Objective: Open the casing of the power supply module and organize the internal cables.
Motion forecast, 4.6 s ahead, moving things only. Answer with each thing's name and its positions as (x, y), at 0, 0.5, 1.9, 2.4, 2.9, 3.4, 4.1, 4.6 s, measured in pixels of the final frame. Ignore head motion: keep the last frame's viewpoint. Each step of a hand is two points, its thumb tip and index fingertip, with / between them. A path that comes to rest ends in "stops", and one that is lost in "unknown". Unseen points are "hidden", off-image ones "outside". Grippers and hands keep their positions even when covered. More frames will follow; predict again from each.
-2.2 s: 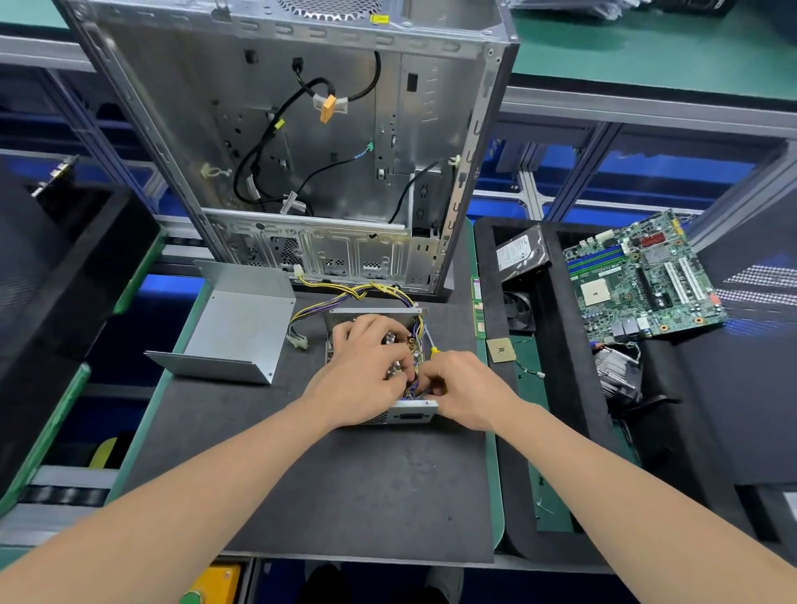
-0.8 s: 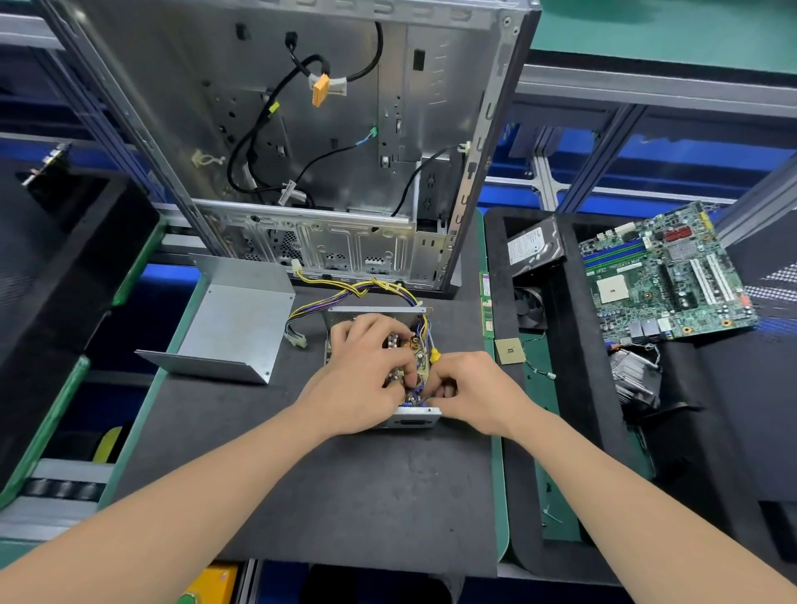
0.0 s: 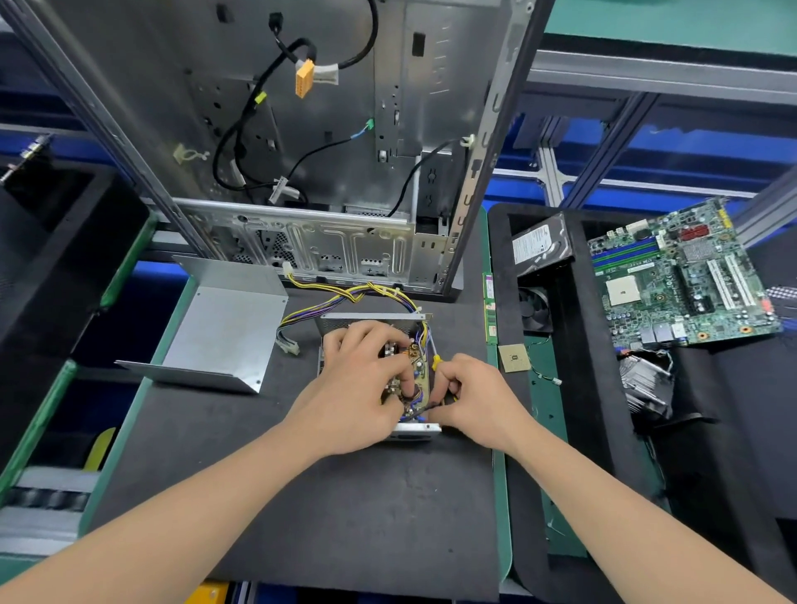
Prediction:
open metal power supply unit with cables: (384, 377) (383, 378) (367, 383) stops
left hand: (386, 398)/(403, 392) (388, 397)/(402, 394) (515, 424)/(549, 418) (502, 416)/(532, 409) (503, 416)/(525, 413) (520, 422)/(535, 424) (516, 425)/(531, 426) (512, 418)/(529, 422)
right hand: (424, 421)/(440, 406) (426, 417)/(439, 408) (611, 454)/(600, 449) (558, 512)/(546, 483) (547, 503)/(559, 498) (572, 426)/(567, 437) (572, 386)/(556, 377) (553, 470)/(546, 476)

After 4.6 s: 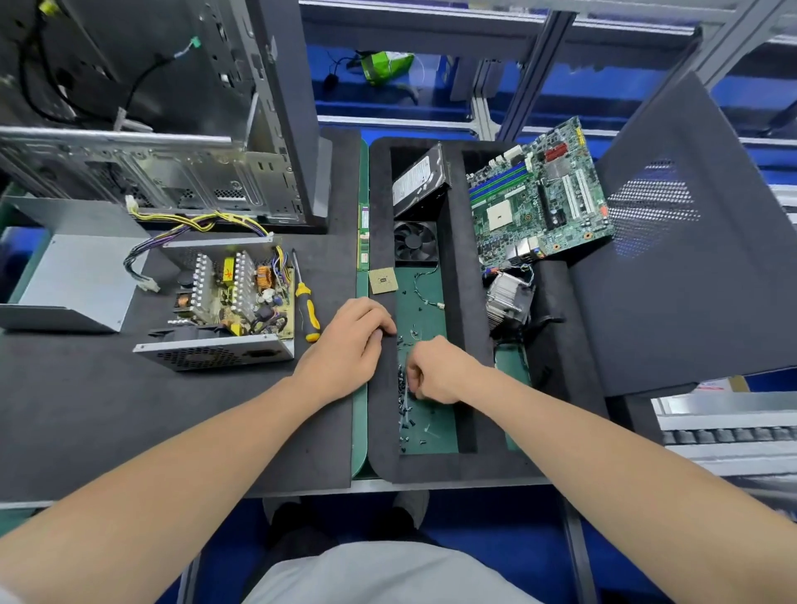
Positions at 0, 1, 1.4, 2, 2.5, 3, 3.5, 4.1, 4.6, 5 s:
open metal power supply unit with cables: (227, 305) (227, 305) (227, 305) (227, 305) (227, 305) (227, 305) (227, 305) (229, 308) (241, 302) (256, 313)
yellow and black screwdriver: (306, 301) (306, 301) (306, 301) (316, 275) (245, 308) (258, 340) (304, 375) (305, 403) (304, 405) (343, 353)
small dark screw: hidden (396, 336) (318, 300) (254, 280) (196, 263) (204, 289) (248, 323) (252, 348) (258, 352) (314, 300)
left hand: (372, 332)/(388, 333) (385, 337)/(400, 326) (313, 303)/(314, 302) (194, 277)/(182, 268) (181, 265)/(192, 252) (197, 297)/(193, 284) (245, 329)/(257, 317) (180, 367)/(199, 347) (217, 353)/(219, 321) (246, 321)/(245, 309)
right hand: (423, 379)/(419, 386) (400, 340)/(404, 353) (314, 304)/(316, 313) (309, 289)/(314, 270) (240, 312)/(218, 280) (256, 345)/(225, 312) (305, 384)/(274, 352) (312, 410)/(278, 388) (314, 409)/(279, 392) (355, 365)/(320, 342)

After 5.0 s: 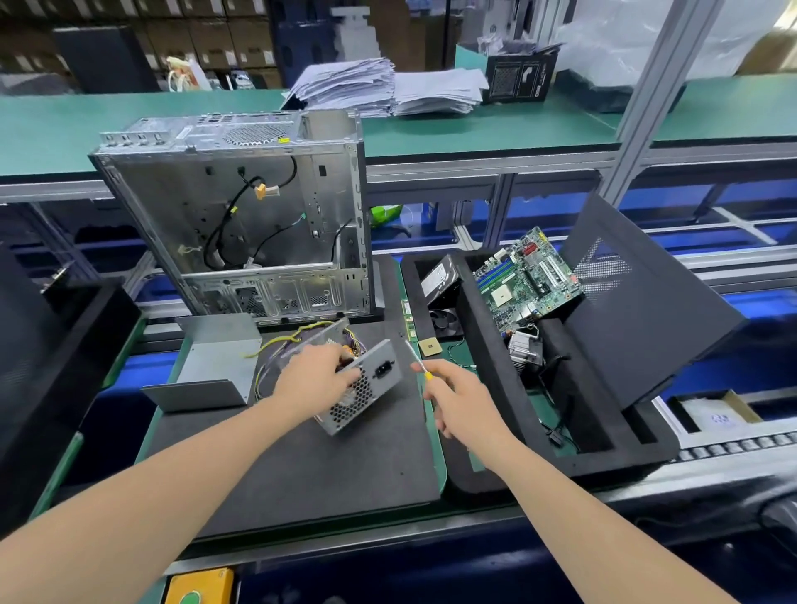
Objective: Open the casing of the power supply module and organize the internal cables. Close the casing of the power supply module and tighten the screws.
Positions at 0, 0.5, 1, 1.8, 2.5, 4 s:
open metal power supply unit with cables: (346, 377) (356, 399) (358, 399) (361, 401) (369, 402) (345, 389)
yellow and black screwdriver: (428, 375) (408, 362) (414, 362) (413, 357) (412, 330) (322, 308)
left hand: (357, 368)/(352, 363) (389, 393)/(371, 390) (322, 326)/(325, 318) (354, 333)/(348, 341) (350, 354)/(350, 350) (293, 328)/(311, 327)
right hand: (436, 383)/(413, 368) (375, 365)/(402, 365) (385, 379)/(413, 357) (382, 389)/(413, 364) (380, 366)/(413, 345) (314, 332)/(324, 318)

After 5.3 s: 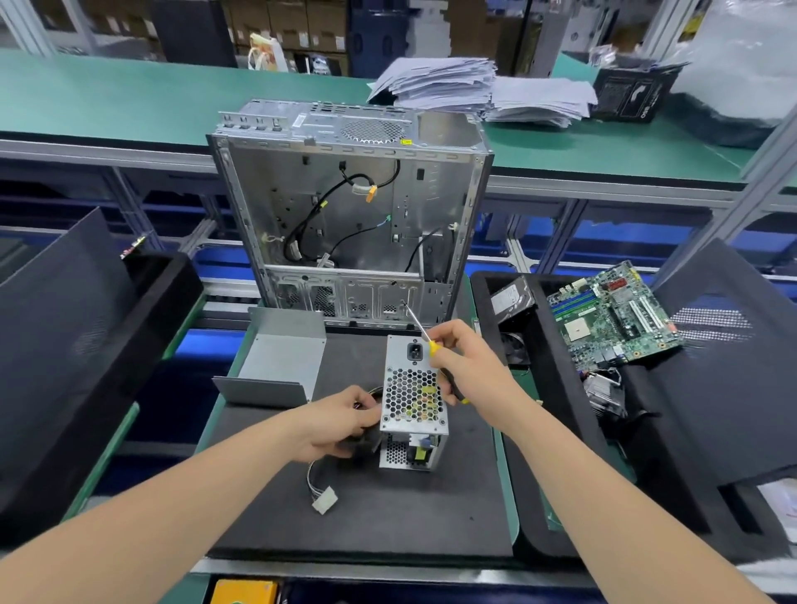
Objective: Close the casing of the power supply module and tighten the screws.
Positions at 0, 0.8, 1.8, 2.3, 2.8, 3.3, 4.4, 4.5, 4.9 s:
yellow and black screwdriver: (433, 347) (438, 351) (442, 354) (438, 355) (436, 353) (452, 325) (396, 316) (387, 315) (388, 314)
small black power supply fan: (366, 430) (375, 416) (414, 400) stops
small dark screw: (408, 309) (412, 309) (410, 316) (406, 319) (402, 320) (389, 339) (381, 361) stops
left hand: (387, 413)/(375, 414) (390, 383)/(392, 400) (386, 392)/(412, 395) (383, 388)/(406, 377) stops
right hand: (437, 358)/(427, 343) (440, 359)/(431, 347) (440, 366)/(429, 347) (440, 366)/(428, 346) (436, 367)/(426, 345) (450, 327)/(468, 319) (401, 321)/(393, 297) (394, 321)/(379, 297) (374, 317)/(374, 296)

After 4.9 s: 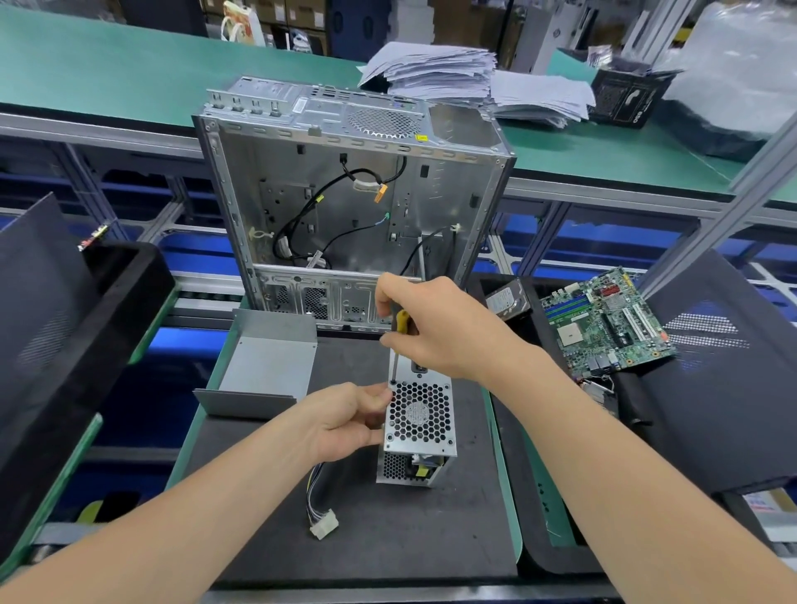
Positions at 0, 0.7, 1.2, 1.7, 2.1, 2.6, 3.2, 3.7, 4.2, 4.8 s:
right hand: (386, 333)/(386, 310) (412, 334)/(398, 311) (411, 343)/(408, 315) (386, 322)/(398, 315) (392, 301)/(428, 317) (387, 333)/(399, 324) (383, 324)/(394, 319) (404, 343)/(395, 346) (384, 332)/(401, 321) (401, 336)/(385, 336)

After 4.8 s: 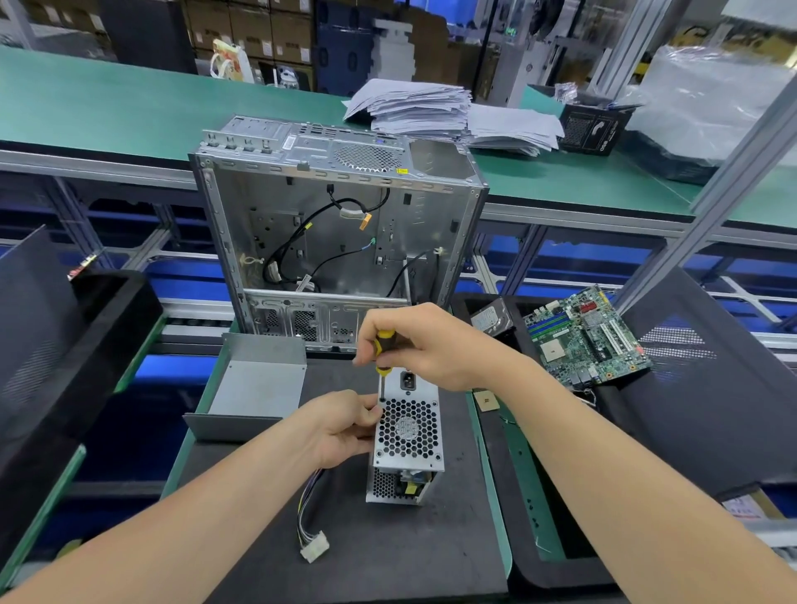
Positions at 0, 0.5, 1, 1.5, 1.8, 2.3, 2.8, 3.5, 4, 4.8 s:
open metal power supply unit with cables: (406, 436) (407, 436) (407, 436) (405, 435) (405, 435) (406, 436) (406, 436) (404, 435) (406, 436) (386, 430)
yellow and black screwdriver: (382, 359) (391, 357) (396, 353) (392, 354) (386, 350) (392, 357) (388, 355) (417, 321) (461, 325) (561, 424)
left hand: (378, 425)/(402, 412) (379, 423)/(399, 411) (378, 425)/(401, 411) (377, 424)/(400, 413) (375, 425)/(397, 412) (375, 426)/(393, 411) (376, 425)/(391, 409) (384, 405)/(393, 412) (385, 379)/(374, 362) (522, 461)/(533, 465)
right hand: (388, 356)/(372, 357) (371, 336)/(382, 331) (363, 342)/(395, 331) (369, 354)/(384, 342) (374, 344)/(367, 334) (359, 339)/(390, 334) (349, 352)/(389, 336) (393, 302)/(402, 292) (446, 303)/(468, 304) (566, 438)/(561, 412)

